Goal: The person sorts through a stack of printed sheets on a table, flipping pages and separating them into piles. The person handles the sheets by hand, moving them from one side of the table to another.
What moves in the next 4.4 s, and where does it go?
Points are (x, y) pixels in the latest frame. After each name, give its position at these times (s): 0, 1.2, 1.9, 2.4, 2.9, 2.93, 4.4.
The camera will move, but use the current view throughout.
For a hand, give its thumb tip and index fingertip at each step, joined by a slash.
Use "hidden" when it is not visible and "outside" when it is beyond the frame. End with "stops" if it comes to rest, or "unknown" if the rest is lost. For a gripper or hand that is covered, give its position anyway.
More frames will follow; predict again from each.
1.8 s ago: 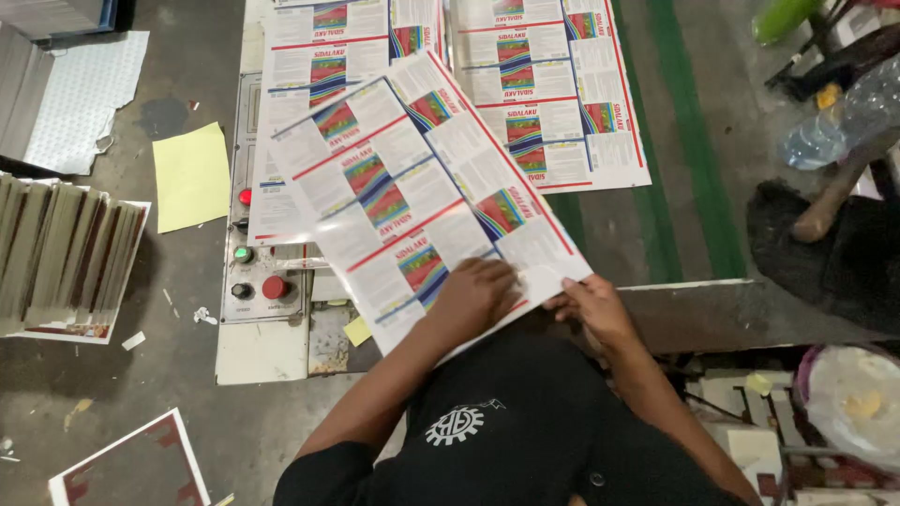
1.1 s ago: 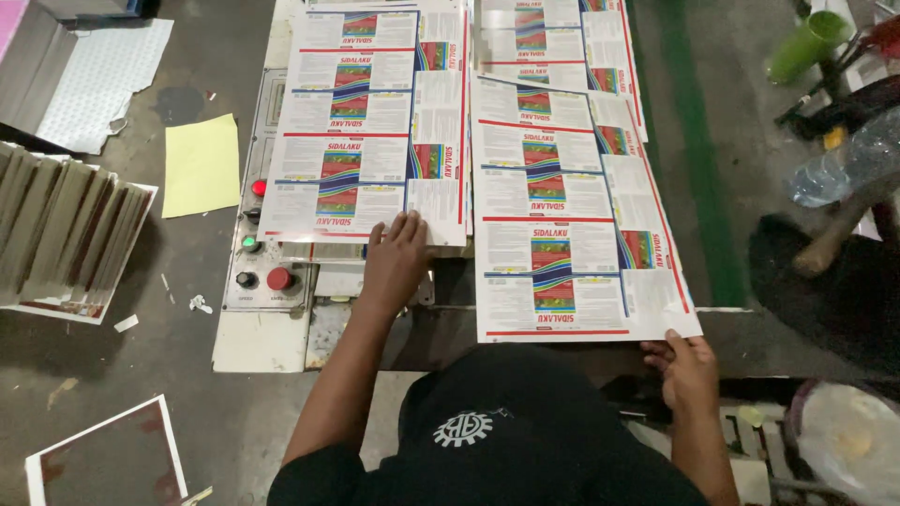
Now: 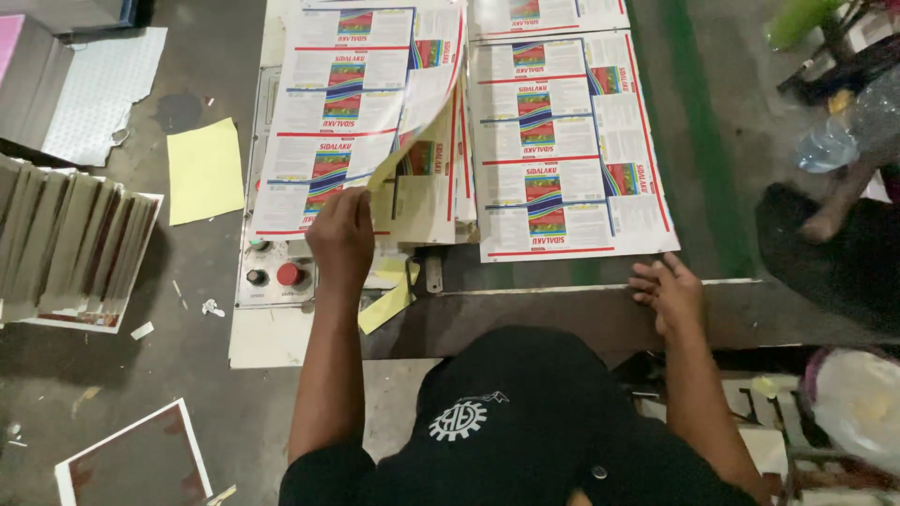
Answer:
printed label sheet: (565, 143) (568, 26) (568, 26) (568, 26) hidden hidden hidden
printed label sheet: (352, 112) (561, 192) (563, 191) (573, 152) (587, 104) stops
printed label sheet: (426, 190) (426, 190) (374, 127) (387, 135) (425, 136) (432, 142) (573, 196)
printed label sheet: hidden hidden hidden hidden (304, 185) (304, 185) (403, 132)
left hand: (364, 195)/(363, 191) (430, 264)/(402, 224) (410, 234)/(407, 237) (408, 243)/(412, 239) (498, 248)/(494, 241) (507, 255)/(503, 246) (423, 237)/(418, 236)
right hand: (657, 262)/(652, 253) (656, 282)/(647, 279) (646, 300)/(638, 296) (653, 247)/(647, 248) (551, 275)/(543, 257) (545, 277)/(537, 262) (660, 306)/(655, 300)

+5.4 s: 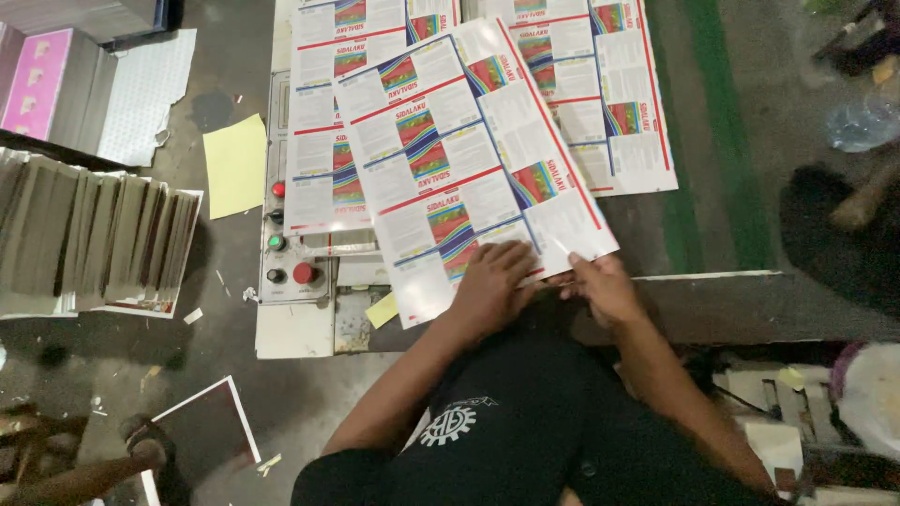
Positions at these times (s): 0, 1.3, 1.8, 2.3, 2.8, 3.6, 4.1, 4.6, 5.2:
printed label sheet: (464, 169) (588, 183) (577, 133) (589, 71) (589, 71) (589, 71) hidden hidden hidden
printed label sheet: (326, 126) (379, 100) (366, 108) (425, 130) (496, 158) (593, 179) (574, 152) (605, 88) (605, 88)
printed label sheet: hidden hidden hidden (305, 144) (305, 144) (380, 119) (386, 127) (431, 155) (546, 165)
left hand: (536, 286)/(533, 259) (391, 183)/(387, 187) (371, 190)/(370, 190) (483, 237)/(485, 225) (458, 235)/(459, 224) (410, 212)/(406, 210) (418, 220)/(414, 219) (506, 267)/(505, 254) (443, 222)/(428, 189)
right hand: (572, 259)/(562, 254) (676, 300)/(670, 295) (651, 233)/(647, 232) (560, 254)/(554, 237) (618, 260)/(614, 257) (683, 307)/(680, 305) (648, 266)/(644, 263) (568, 277)/(561, 260) (651, 273)/(644, 269)

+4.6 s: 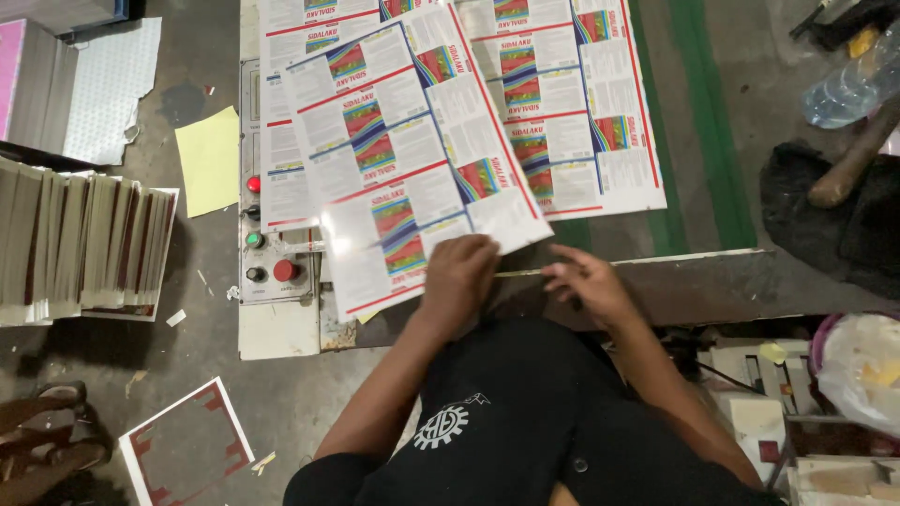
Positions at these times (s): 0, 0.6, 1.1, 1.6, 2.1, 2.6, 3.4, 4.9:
printed label sheet: (411, 157) (533, 155) (579, 175) (569, 173) (557, 135) (573, 90) (573, 90) hidden
printed label sheet: (284, 155) (284, 155) (351, 111) (355, 119) (343, 123) (404, 149) (573, 154) (537, 34)
printed label sheet: hidden hidden hidden hidden hidden (276, 159) (363, 131) (397, 141)
left hand: (496, 261)/(494, 248) (430, 216)/(413, 183) (401, 201)/(399, 196) (397, 200)/(393, 203) (359, 176)/(357, 181) (500, 256)/(503, 243) (387, 201)/(358, 178) (456, 246)/(453, 232)
right hand: (559, 266)/(552, 248) (642, 259)/(635, 255) (678, 283)/(671, 279) (666, 287)/(661, 280) (643, 241)/(638, 241) (546, 259)/(537, 238) (681, 262)/(675, 257) (595, 259)/(590, 246)

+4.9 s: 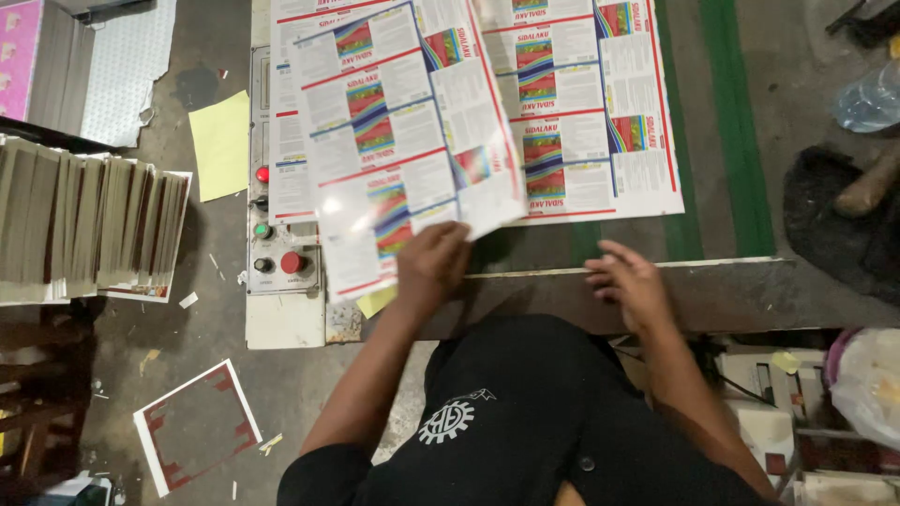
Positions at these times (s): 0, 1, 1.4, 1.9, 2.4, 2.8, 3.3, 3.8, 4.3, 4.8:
printed label sheet: (408, 141) (596, 166) (602, 176) (581, 151) (575, 95) (575, 95) (575, 95) (575, 95) hidden hidden
printed label sheet: (288, 155) (288, 155) (360, 96) (361, 99) (362, 106) (422, 163) (552, 156) (603, 168) (585, 158) (576, 96)
printed label sheet: hidden hidden hidden hidden hidden (288, 150) (288, 150) (363, 104) (359, 96) (344, 98)
left hand: (466, 242)/(464, 228) (419, 211)/(411, 178) (393, 162)/(387, 164) (389, 172)/(386, 175) (410, 198)/(410, 191) (533, 279)/(528, 258) (421, 211)/(418, 179) (394, 186)/(401, 185) (382, 180)/(380, 182) (350, 168)/(347, 170)
right hand: (608, 258)/(603, 244) (695, 275)/(687, 270) (692, 290)/(685, 286) (656, 269)/(649, 264) (627, 259)/(627, 243) (547, 256)/(538, 255) (678, 260)/(673, 257) (709, 290)/(704, 283) (681, 284)/(676, 278) (665, 233)/(668, 218)

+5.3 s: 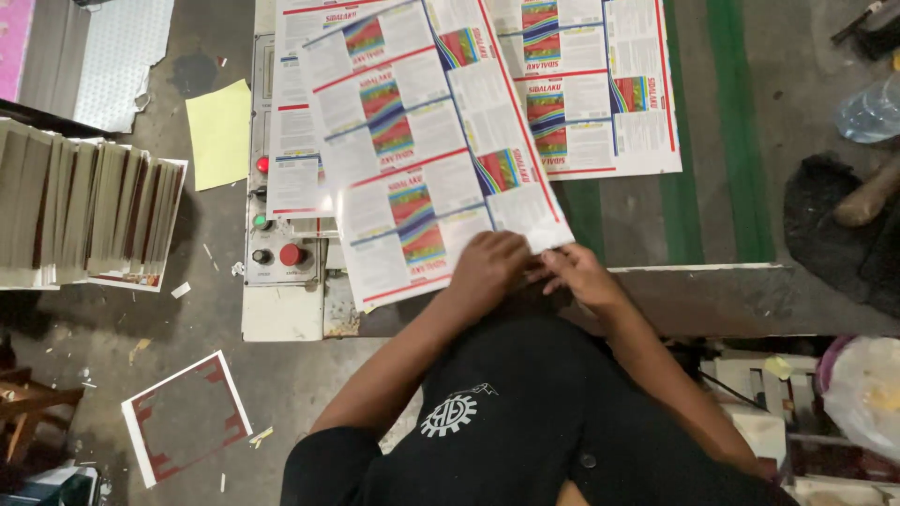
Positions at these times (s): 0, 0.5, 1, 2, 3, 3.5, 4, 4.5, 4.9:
printed label sheet: (429, 148) (534, 143) (608, 163) (584, 12) (584, 12) (584, 12) hidden hidden hidden
printed label sheet: (295, 141) (295, 141) (367, 96) (386, 111) (597, 155) (621, 165) (604, 150) (541, 67) (541, 67)
printed label sheet: hidden hidden hidden hidden (367, 92) (370, 89) (372, 90) (356, 85) (386, 128)
left hand: (528, 266)/(526, 251) (429, 205)/(428, 188) (405, 186)/(406, 186) (421, 205)/(421, 203) (427, 208)/(414, 172) (394, 161)/(394, 165) (391, 171)/(389, 172) (417, 208)/(419, 199) (511, 247)/(506, 230)
right hand: (547, 256)/(536, 254) (658, 253)/(652, 250) (710, 285)/(703, 278) (649, 255)/(651, 239) (695, 266)/(688, 259) (706, 288)/(701, 280) (669, 270)/(663, 262) (631, 252)/(630, 235) (538, 223)/(528, 220)

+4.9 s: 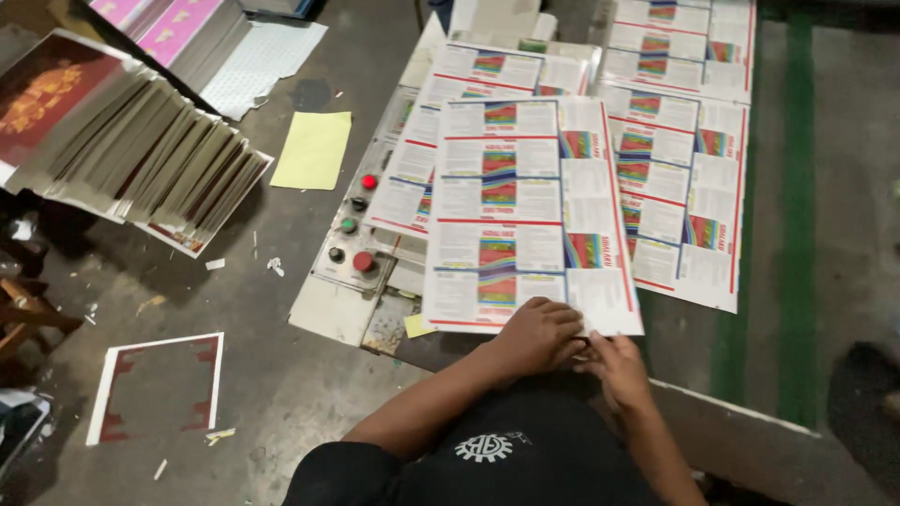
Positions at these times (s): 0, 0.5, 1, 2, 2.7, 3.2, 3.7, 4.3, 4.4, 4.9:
printed label sheet: (527, 211) (626, 246) (660, 298) (778, 185) (778, 185) (778, 185) (778, 185) hidden hidden hidden
printed label sheet: (415, 141) (415, 141) (497, 144) (584, 190) (653, 259) (715, 297) (724, 298) (741, 270) (764, 254) (764, 254)
printed label sheet: hidden hidden hidden hidden (463, 160) (463, 160) (504, 172) (509, 172) (504, 165) (557, 234)
left hand: (575, 344)/(575, 328) (509, 260)/(497, 228) (486, 234)/(484, 235) (509, 266)/(515, 254) (519, 297)/(525, 282) (486, 282)/(490, 255) (485, 249)/(479, 251) (468, 232)/(468, 230) (461, 227)/(460, 223) (579, 361)/(588, 347)
right hand: (593, 335)/(583, 329) (721, 384)/(722, 371) (735, 449)/(732, 441) (696, 393)/(705, 383) (657, 358)/(651, 351) (723, 425)/(721, 415) (716, 439)/(715, 429) (704, 388)/(698, 382) (701, 393)/(705, 380) (593, 355)/(586, 352)

